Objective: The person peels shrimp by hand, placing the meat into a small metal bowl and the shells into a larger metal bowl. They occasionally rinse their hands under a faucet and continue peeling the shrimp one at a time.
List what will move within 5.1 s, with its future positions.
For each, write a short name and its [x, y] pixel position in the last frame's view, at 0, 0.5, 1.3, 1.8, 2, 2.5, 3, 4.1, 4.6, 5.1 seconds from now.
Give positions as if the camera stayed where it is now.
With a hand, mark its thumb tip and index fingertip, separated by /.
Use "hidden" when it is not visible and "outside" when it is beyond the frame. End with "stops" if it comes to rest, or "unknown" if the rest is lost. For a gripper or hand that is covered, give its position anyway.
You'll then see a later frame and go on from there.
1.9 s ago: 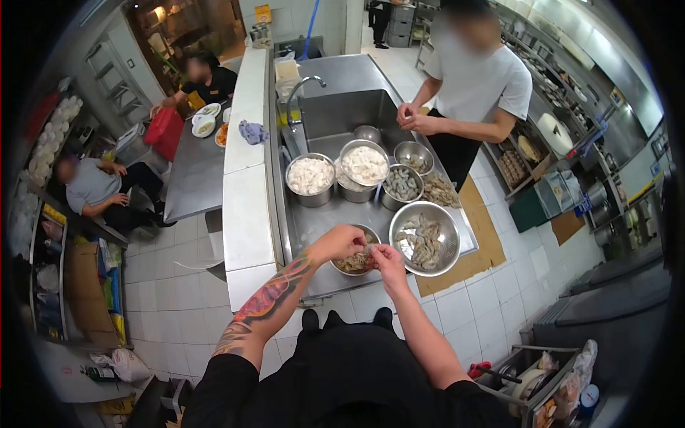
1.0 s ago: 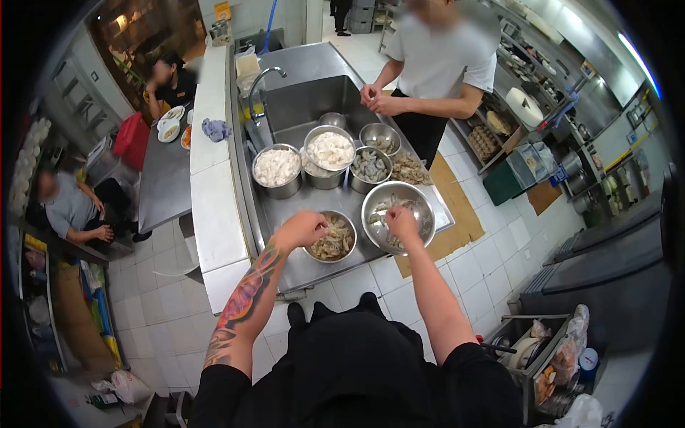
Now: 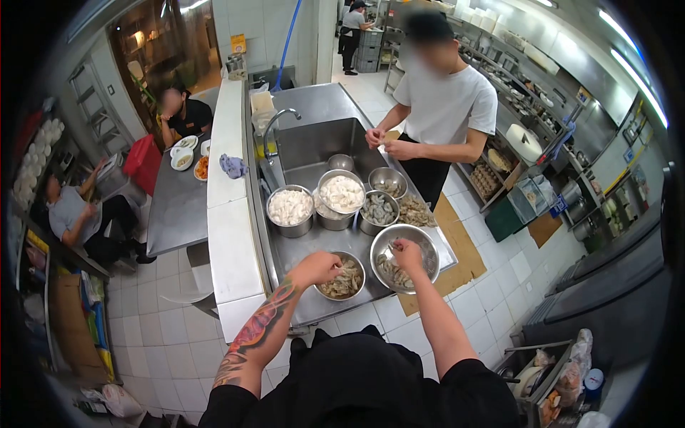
raw grey shrimp: [392, 247] [393, 202] hidden hidden hidden hidden hidden hidden hidden hidden
raw grey shrimp: hidden hidden [347, 262] [343, 259] [344, 257] [343, 256] [330, 253] [344, 252] stops
left hand: [339, 269]/[338, 264] [340, 270]/[338, 264] [343, 265]/[347, 255] [342, 258]/[343, 254] [344, 256]/[344, 250] [341, 254]/[344, 247] [329, 251]/[332, 244] [341, 251]/[341, 248] stops
right hand: [394, 246]/[396, 241] [393, 208]/[392, 194] [355, 255]/[355, 252] [342, 263]/[340, 256] [344, 259]/[341, 255] [344, 255]/[341, 256] [346, 261]/[347, 252] [346, 253]/[345, 248] stops

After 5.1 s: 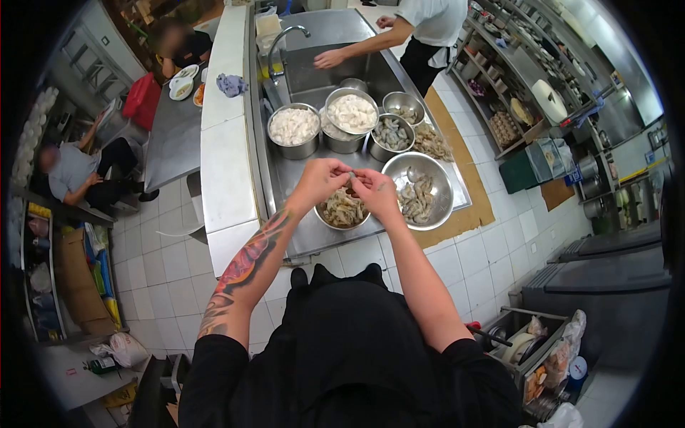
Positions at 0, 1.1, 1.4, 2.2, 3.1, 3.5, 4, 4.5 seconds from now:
raw grey shrimp: [352, 174] [358, 178] [357, 170] [358, 171] [343, 176] [352, 183] [356, 177] [342, 164]
right hand: [356, 176]/[351, 171] [364, 172]/[358, 168] [361, 169]/[356, 165] [366, 164]/[363, 159] [359, 186]/[358, 183] [357, 177]/[351, 182] [361, 176]/[355, 185] [356, 189]/[358, 188]

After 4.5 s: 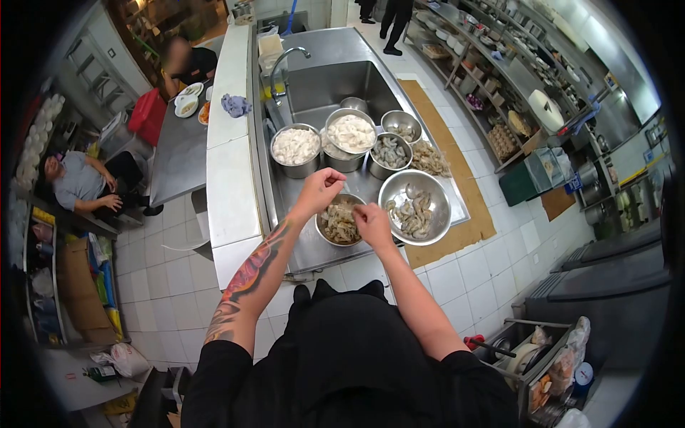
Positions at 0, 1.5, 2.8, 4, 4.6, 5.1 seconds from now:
left hand: [342, 182]/[343, 176] [349, 193]/[349, 185] [347, 193]/[346, 185] [341, 196]/[343, 189] [339, 188]/[345, 183] [339, 188]/[343, 181]
right hand: [355, 207]/[358, 205] [430, 216]/[428, 214] [409, 218]/[414, 217] [345, 200]/[346, 196] [346, 193]/[343, 196] [346, 192]/[344, 196]

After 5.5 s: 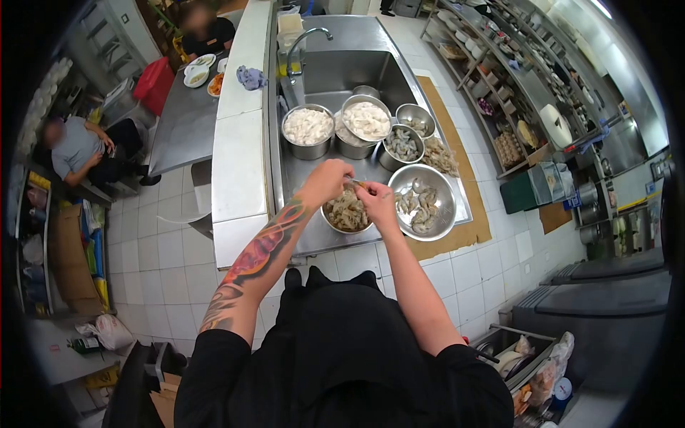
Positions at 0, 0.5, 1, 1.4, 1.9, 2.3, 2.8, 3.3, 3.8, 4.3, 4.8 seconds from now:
raw grey shrimp: [354, 182] [348, 180] [359, 182] [359, 180] [362, 185] [366, 184] [369, 183] [352, 178] [355, 179] [352, 176] [359, 198]
left hand: [346, 178]/[350, 172] [343, 179]/[344, 171] [351, 179]/[352, 173] [355, 178]/[355, 173] [358, 177]/[360, 173] [361, 185]/[363, 179] [364, 184]/[365, 177] [349, 178]/[348, 170] [354, 183]/[356, 174] [352, 180]/[355, 169] [354, 194]/[360, 180]
right hand: [357, 185]/[358, 188] [363, 185]/[363, 178] [358, 184]/[355, 177] [360, 180]/[360, 174] [370, 179]/[364, 174] [366, 185]/[365, 181] [373, 180]/[373, 178] [378, 187]/[375, 186] [364, 181]/[360, 186] [368, 192]/[369, 189] [368, 197]/[363, 193]

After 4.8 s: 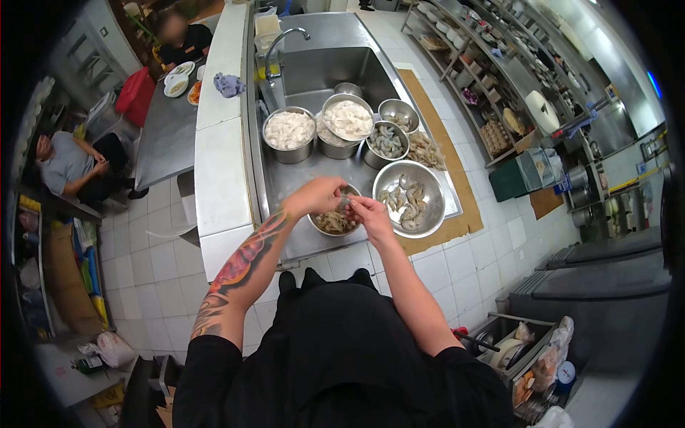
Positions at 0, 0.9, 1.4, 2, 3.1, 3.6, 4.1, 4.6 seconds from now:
raw grey shrimp: hidden hidden hidden [411, 191] [343, 184] [335, 186] [341, 190] [343, 184]
left hand: [339, 197]/[344, 181] [337, 203]/[340, 190] [335, 201]/[336, 189] [337, 201]/[339, 190] [341, 180]/[342, 176] [332, 183]/[332, 178] [339, 186]/[340, 182] [340, 182]/[341, 179]
right hand: [353, 198]/[348, 194] [398, 183]/[394, 181] [412, 193]/[414, 194] [408, 192]/[411, 191] [346, 185]/[343, 184] [340, 191]/[343, 182] [345, 188]/[341, 184] [345, 184]/[344, 178]

